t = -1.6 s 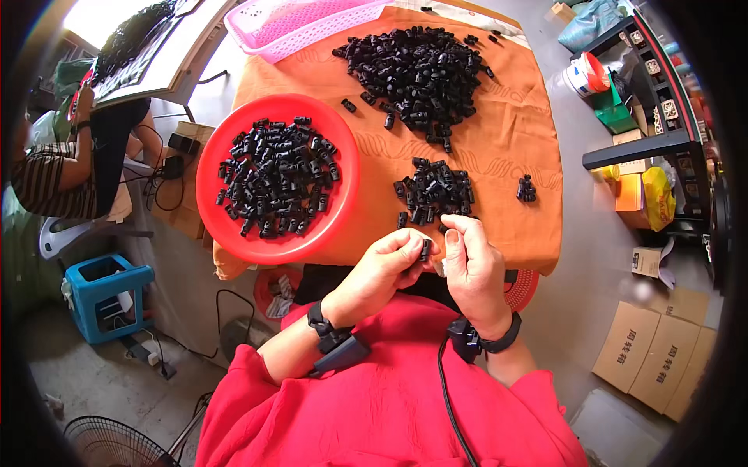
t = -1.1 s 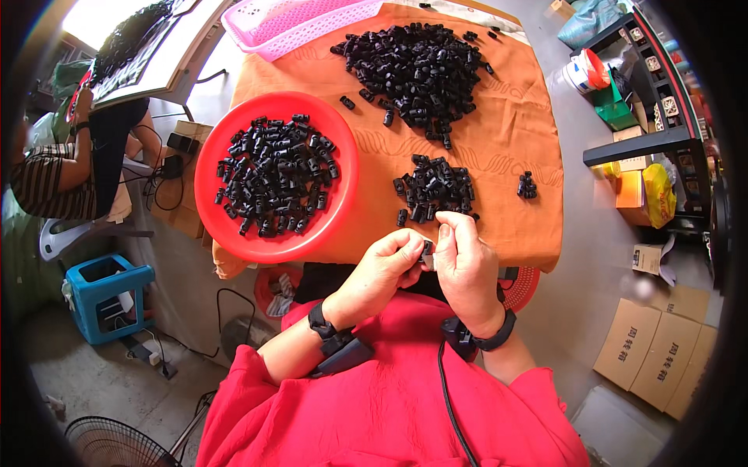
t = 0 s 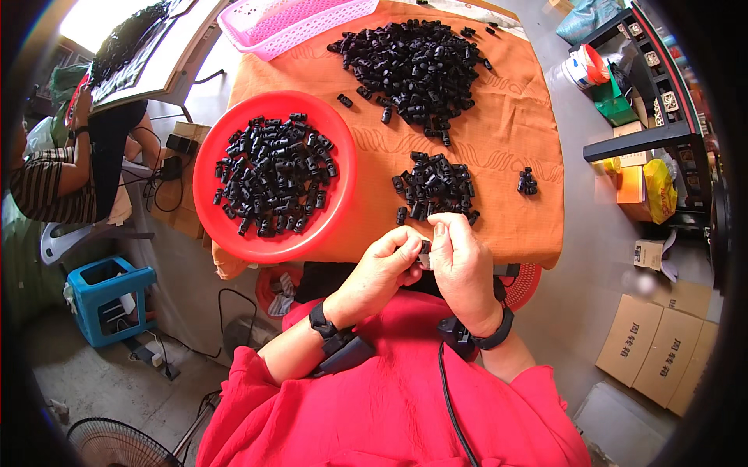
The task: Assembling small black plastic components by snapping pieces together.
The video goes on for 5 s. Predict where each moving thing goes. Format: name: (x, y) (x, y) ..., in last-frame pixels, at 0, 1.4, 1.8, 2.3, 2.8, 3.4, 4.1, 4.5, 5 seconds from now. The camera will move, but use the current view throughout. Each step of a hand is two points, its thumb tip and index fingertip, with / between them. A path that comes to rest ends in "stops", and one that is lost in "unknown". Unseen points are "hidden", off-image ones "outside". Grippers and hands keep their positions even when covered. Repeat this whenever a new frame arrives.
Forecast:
small black plastic component: (424, 248) (421, 248) (422, 250) (417, 253) stops
small metal blade tool: (425, 262) (422, 262) (423, 263) (434, 269) (428, 283) (424, 269) stops
right hand: (438, 228)/(436, 221) (437, 234)/(435, 224) (438, 237)/(436, 225) (447, 235)/(445, 226) (423, 251)/(427, 248) (436, 232)/(437, 230) stops

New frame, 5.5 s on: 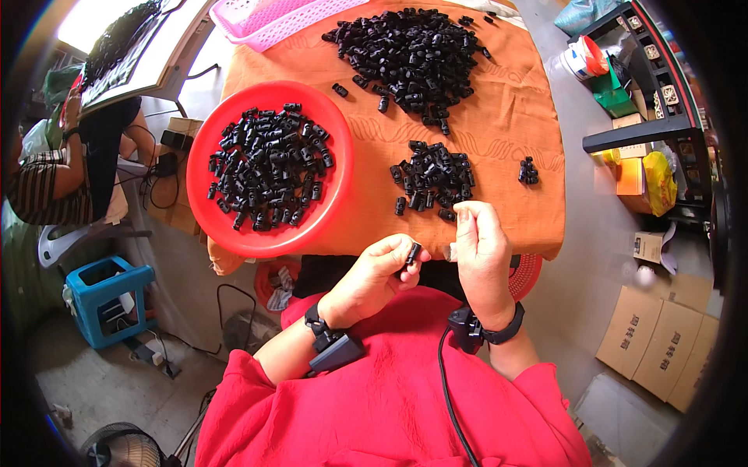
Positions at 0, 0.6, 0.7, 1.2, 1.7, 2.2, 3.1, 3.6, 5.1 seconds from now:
small black plastic component: (400, 205) (400, 205) (400, 205) (400, 205) (400, 205) (400, 205) (409, 229) (413, 241) (438, 271)
small metal blade tool: (450, 252) (429, 278) (430, 277) (434, 265) (453, 256) (460, 251) (462, 268) (449, 277) (448, 306)
left hand: (410, 242)/(422, 254) (409, 240)/(412, 254) (409, 239)/(412, 254) (409, 235)/(420, 246) (360, 184)/(363, 182) (333, 175)/(338, 155) (407, 214)/(401, 200) (414, 244)/(418, 233) (430, 274)/(441, 269)
right hand: (463, 213)/(460, 211) (418, 244)/(423, 244) (420, 242)/(422, 245) (434, 227)/(434, 232) (454, 218)/(450, 226) (461, 215)/(455, 222) (468, 233)/(463, 238) (453, 243)/(451, 247) (450, 269)/(445, 259)

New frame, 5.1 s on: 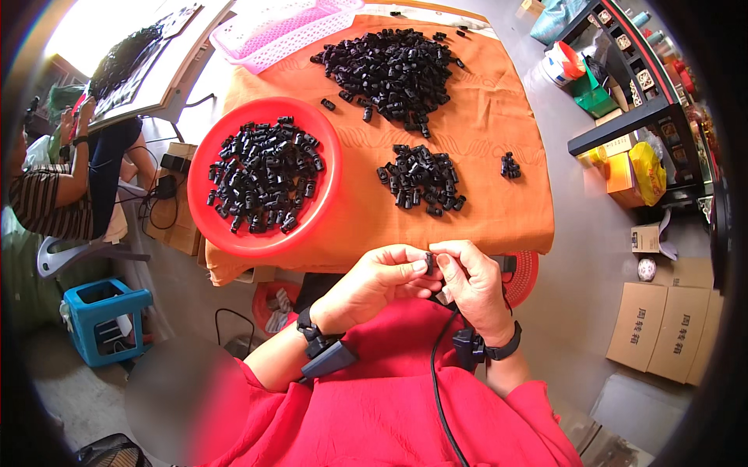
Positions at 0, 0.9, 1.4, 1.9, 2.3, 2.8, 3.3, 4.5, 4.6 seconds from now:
small metal blade tool: (443, 297) (441, 305) (427, 308) (432, 289) (422, 271) (420, 271) (417, 271) (427, 277) (422, 277)
left hand: (420, 264)/(432, 261) (413, 254)/(427, 253) (410, 250)/(414, 262) (409, 247)/(424, 257) (411, 247)/(423, 258) stops
right hand: (440, 259)/(435, 250) (435, 270)/(434, 260) (415, 281)/(421, 252) (431, 255)/(434, 231) (436, 239)/(438, 220) (434, 240)/(436, 222) (430, 241)/(432, 226) (437, 244)/(438, 233) (435, 245)/(436, 234)

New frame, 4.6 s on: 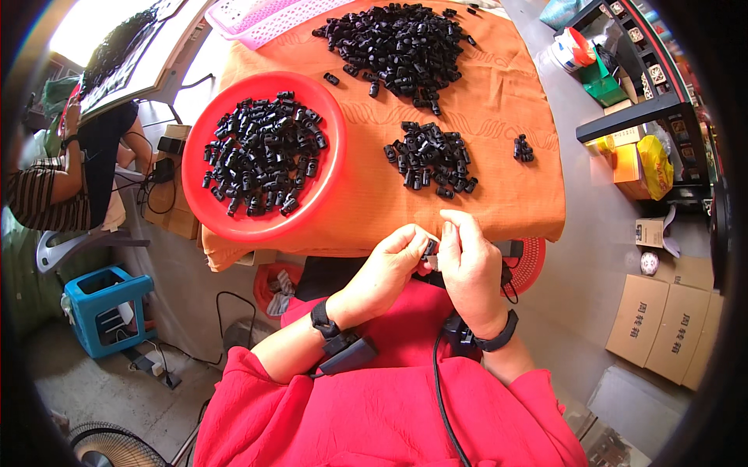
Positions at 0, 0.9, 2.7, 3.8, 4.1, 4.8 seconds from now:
small black plastic component: (430, 248) (430, 246) hidden (426, 247) (418, 237) hidden
small metal blade tool: (431, 263) (429, 260) (430, 263) (439, 265) (432, 273) (455, 239)
right hand: (445, 229)/(446, 218) (444, 228)/(445, 219) (445, 233)/(445, 226) (446, 225)/(444, 220) (422, 238)/(425, 231) (451, 203)/(448, 206)

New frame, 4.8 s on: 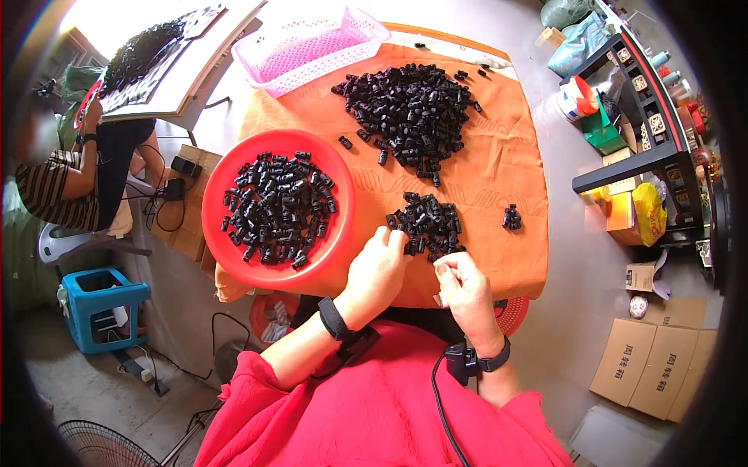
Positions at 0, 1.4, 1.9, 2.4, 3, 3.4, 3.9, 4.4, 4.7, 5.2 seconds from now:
small metal blade tool: (441, 299) (429, 314) (422, 315) (426, 325) (421, 317) (425, 321) (418, 291) stops
left hand: (408, 259)/(402, 240) (411, 268)/(419, 260) (409, 267)/(420, 268) (405, 274)/(416, 278) (414, 269)/(423, 275) (407, 264)/(417, 274) (408, 268)/(418, 278) stops
right hand: (440, 268)/(438, 270) (427, 284)/(430, 266) (420, 286)/(424, 270) (411, 303)/(413, 265) (415, 297)/(419, 263) (416, 297)/(422, 266) (431, 261)/(430, 243) (428, 260)/(427, 244) (427, 260)/(426, 244) (428, 266)/(427, 248)

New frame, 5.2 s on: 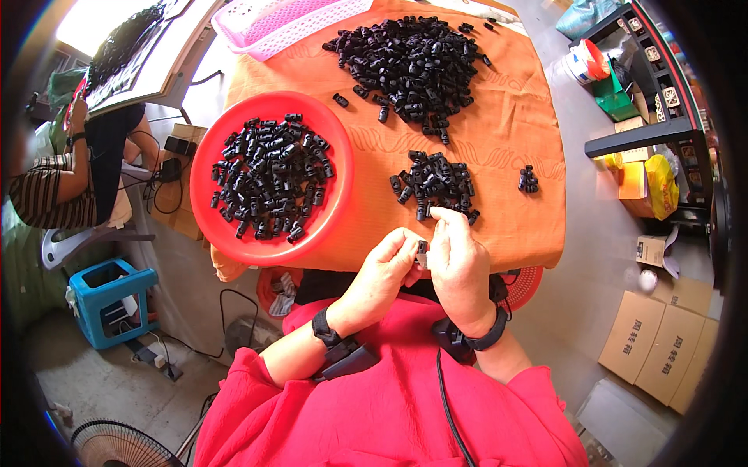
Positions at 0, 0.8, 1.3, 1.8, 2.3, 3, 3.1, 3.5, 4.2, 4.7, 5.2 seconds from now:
small metal blade tool: (422, 260) (464, 240) (429, 265) (422, 264) (449, 249) (431, 279) (425, 285) (427, 286) (456, 268) (445, 271) (432, 283)
left hand: (413, 241)/(422, 250) (415, 243)/(420, 255) (414, 241)/(421, 252) (415, 241)/(422, 251) (417, 246)/(423, 259) (416, 244)/(421, 256) (413, 243)/(418, 256) (413, 240)/(420, 255) (426, 226)/(416, 206) (427, 235)/(420, 223) (419, 237)/(428, 237)
right hand: (438, 234)/(436, 214) (478, 208)/(468, 198) (438, 233)/(435, 218) (435, 232)/(431, 218) (464, 220)/(462, 203) (433, 243)/(432, 231) (426, 251)/(428, 242) (424, 250)/(427, 249) (460, 231)/(458, 231) (448, 237)/(447, 221) (432, 253)/(439, 238)

